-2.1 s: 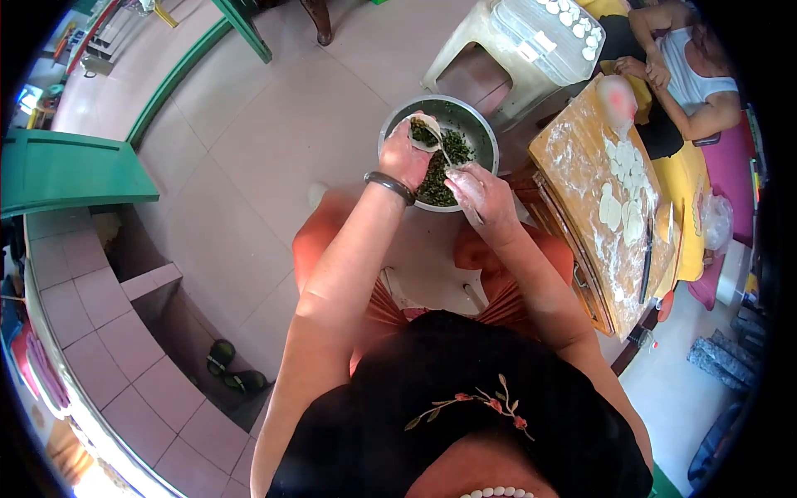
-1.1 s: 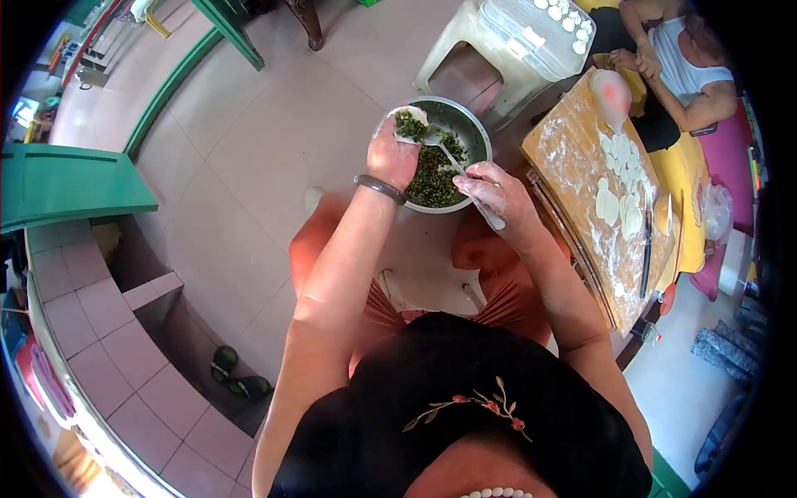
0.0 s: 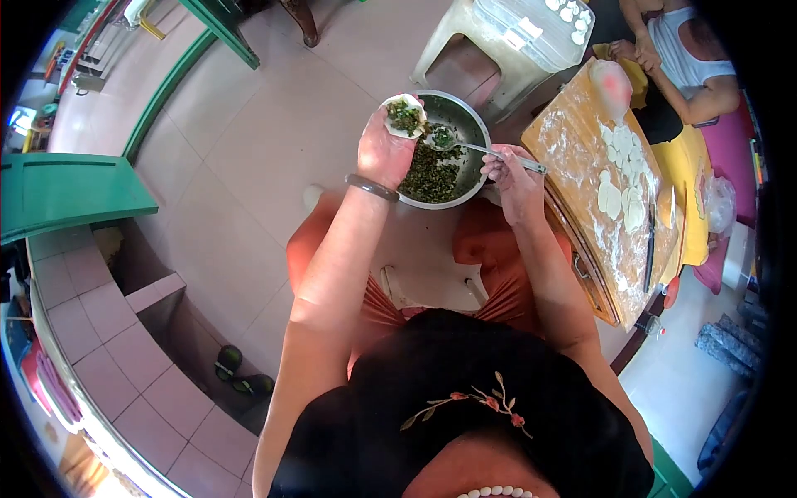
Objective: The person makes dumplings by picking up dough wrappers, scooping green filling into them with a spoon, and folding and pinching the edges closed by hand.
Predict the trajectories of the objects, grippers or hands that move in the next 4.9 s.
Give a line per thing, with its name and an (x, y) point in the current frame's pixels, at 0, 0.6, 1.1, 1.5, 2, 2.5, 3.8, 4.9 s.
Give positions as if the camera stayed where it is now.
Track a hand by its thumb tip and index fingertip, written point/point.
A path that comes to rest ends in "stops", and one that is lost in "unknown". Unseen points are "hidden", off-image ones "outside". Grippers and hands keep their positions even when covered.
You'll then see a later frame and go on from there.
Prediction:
metal spoon: (483, 151) (491, 148) (490, 144) (479, 149) (495, 135) (495, 129) (460, 166) (490, 146)
round dough wrapper: (403, 116) (408, 117) (417, 122) (423, 125) (411, 124) (395, 122) (399, 119) (406, 115)
left hand: (382, 107)/(403, 95) (388, 108)/(408, 96) (397, 111)/(418, 99) (406, 113)/(422, 102) (391, 112)/(409, 103) (377, 112)/(393, 102) (377, 109)/(395, 100) (383, 103)/(409, 96)
right hand: (507, 151)/(496, 147) (520, 150)/(506, 146) (513, 146)/(498, 142) (504, 151)/(489, 147) (529, 144)/(513, 139) (521, 134)/(507, 130) (475, 187)/(469, 176) (520, 147)/(503, 144)

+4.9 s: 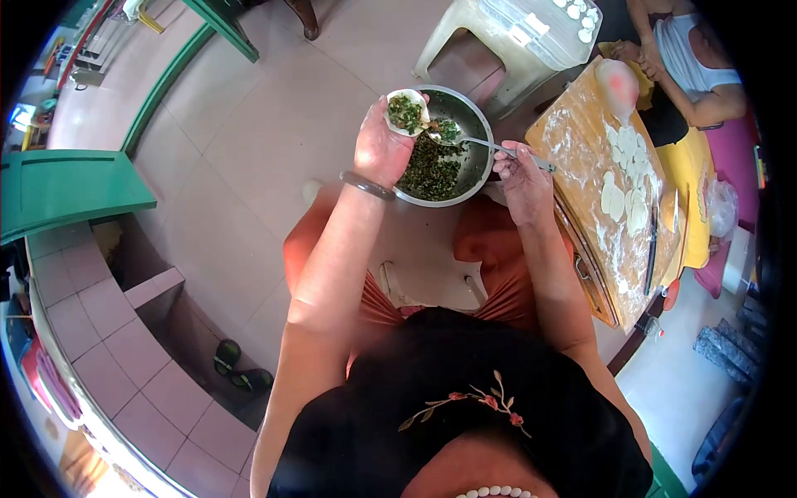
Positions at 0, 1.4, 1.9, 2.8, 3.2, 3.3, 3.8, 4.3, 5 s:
metal spoon: (493, 146) (511, 138) (495, 143) (500, 150) (491, 150) (494, 153) (493, 148) (519, 143) (501, 145)
round dough wrapper: (406, 112) (417, 119) (414, 117) (413, 116) (419, 119) (421, 119) (435, 130) (433, 129) (439, 133)
left hand: (383, 99)/(410, 92) (395, 106)/(420, 97) (392, 106)/(415, 96) (393, 104)/(415, 94) (399, 104)/(422, 96) (401, 105)/(425, 97) (418, 110)/(444, 107) (417, 108)/(442, 105) (424, 110)/(450, 109)
right hand: (524, 147)/(507, 144) (541, 144)/(525, 138) (510, 160)/(502, 150) (515, 164)/(508, 157) (508, 166)/(503, 158) (511, 170)/(504, 161) (512, 162)/(502, 157) (539, 157)/(532, 154) (521, 158)/(513, 154)

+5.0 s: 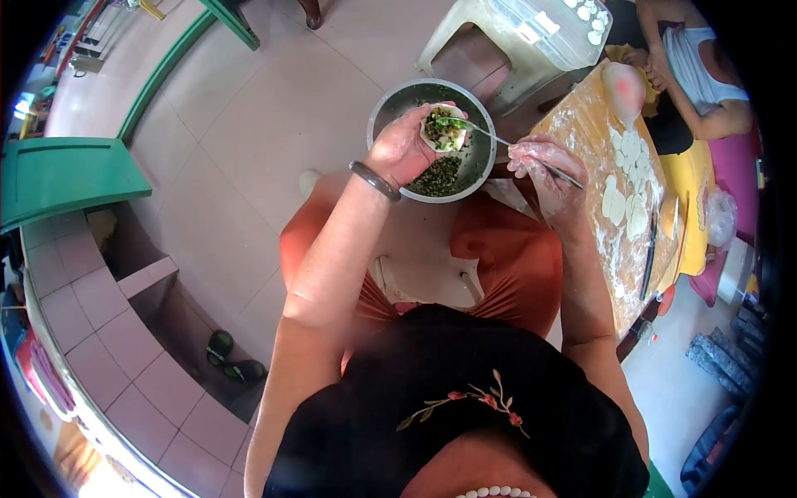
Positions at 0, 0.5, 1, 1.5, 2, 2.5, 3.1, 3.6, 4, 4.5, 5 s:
metal spoon: (508, 144) (506, 139) (494, 147) (499, 145) (501, 143) (519, 116) (450, 140) (461, 144) (465, 138) (469, 131) (461, 139)
round dough wrapper: (443, 128) (442, 131) (438, 128) (440, 126) (440, 127) (414, 110) (412, 111) (416, 108) (411, 104) (404, 102) (409, 107)
left hand: (429, 105)/(456, 105) (424, 107)/(448, 103) (419, 107)/(444, 105) (419, 105)/(443, 102) (420, 106)/(446, 105) (391, 95)/(417, 90) (387, 95)/(421, 89) (391, 90)/(429, 87) (383, 84)/(423, 83) (375, 82)/(412, 79) (381, 85)/(419, 83)
right hand: (528, 159)/(520, 154) (540, 145)/(524, 140) (519, 148)/(506, 146) (524, 149)/(511, 144) (520, 142)/(508, 142) (553, 102)/(532, 111) (430, 132)/(437, 120) (436, 134)/(436, 120) (442, 151)/(417, 124) (463, 127)/(464, 116) (441, 132)/(454, 122)

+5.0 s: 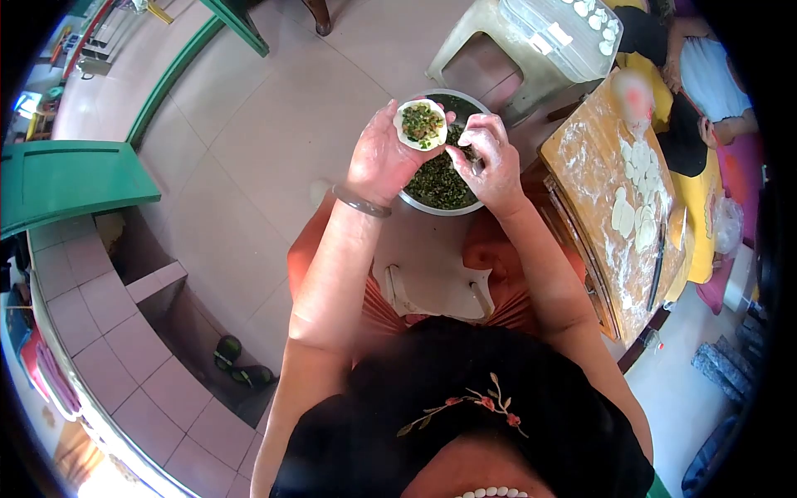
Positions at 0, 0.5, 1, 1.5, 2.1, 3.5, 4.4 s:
metal spoon: (473, 158) (480, 150) (488, 142) (497, 130) (507, 143) (506, 154) (510, 142)
round dough wrapper: (421, 124) (430, 128) (439, 129) (450, 141) (450, 143) (444, 136) (451, 147)
left hand: (393, 102)/(431, 99) (407, 107)/(438, 104) (442, 124)/(457, 119) (454, 134)/(461, 122) (472, 152)/(469, 117) (439, 123)/(449, 103) (432, 116)/(463, 112)
right hand: (453, 150)/(467, 141) (446, 149)/(450, 139) (461, 134)/(464, 128) (464, 132)/(466, 119) (472, 136)/(471, 132) (475, 137)/(472, 130) (486, 125)/(478, 110)

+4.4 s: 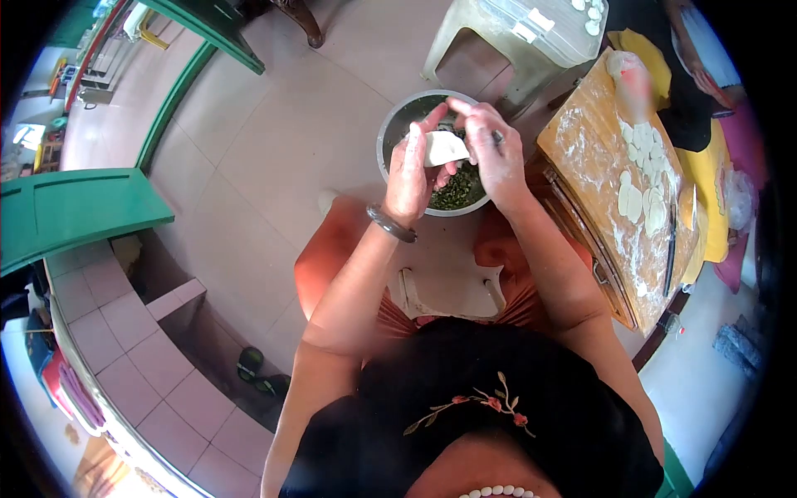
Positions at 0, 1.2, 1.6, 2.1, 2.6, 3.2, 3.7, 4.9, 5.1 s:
metal spoon: (494, 138) (473, 154) (508, 131) (520, 130) (519, 130) (518, 130) (518, 133) (479, 163) (491, 151)
round dough wrapper: (443, 148) (451, 174) (428, 143) (435, 111) (604, 104) (613, 118) (613, 118) hidden hidden
round dough wrapper: (630, 200) (630, 200) (630, 200) (630, 200) (630, 200) (634, 205) (643, 217) (345, 111) (332, 125)
left hand: (411, 122)/(446, 114) (435, 147)/(464, 160) (407, 122)/(452, 124) (501, 112)/(490, 93) (646, 110)/(640, 101) (642, 208)/(641, 192) (654, 219)/(655, 211) (353, 115)/(344, 97) (329, 124)/(329, 108)
right hand: (468, 124)/(459, 110) (450, 149)/(420, 120) (507, 110)/(503, 96) (520, 118)/(519, 112) (517, 122)/(508, 118) (518, 122)/(509, 119) (518, 119)/(506, 113) (476, 155)/(476, 163) (488, 147)/(489, 147)

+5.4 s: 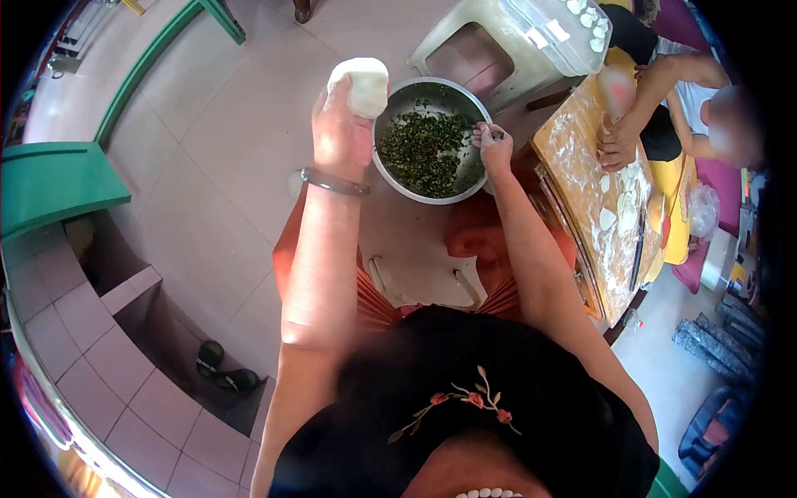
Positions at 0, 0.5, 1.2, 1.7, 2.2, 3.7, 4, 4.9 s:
metal spoon: (486, 134) (440, 128) (483, 117) (475, 125) (439, 150) (486, 131) (493, 114) (451, 135)
round dough wrapper: (359, 87) (355, 89) (389, 102) (418, 97) (411, 94) (423, 104) (400, 99) (415, 92)
left hand: (347, 77)/(359, 66) (339, 77)/(354, 68) (374, 89)/(388, 83) (395, 82)/(420, 74) (389, 82)/(411, 75) (399, 84)/(424, 81) (380, 83)/(403, 79) (392, 77)/(413, 72)
right hand: (481, 125)/(477, 126) (453, 124)/(445, 126) (515, 117)/(496, 117) (494, 138)/(482, 129) (445, 175)/(437, 149) (502, 138)/(488, 130) (504, 138)/(497, 123) (454, 159)/(447, 135)

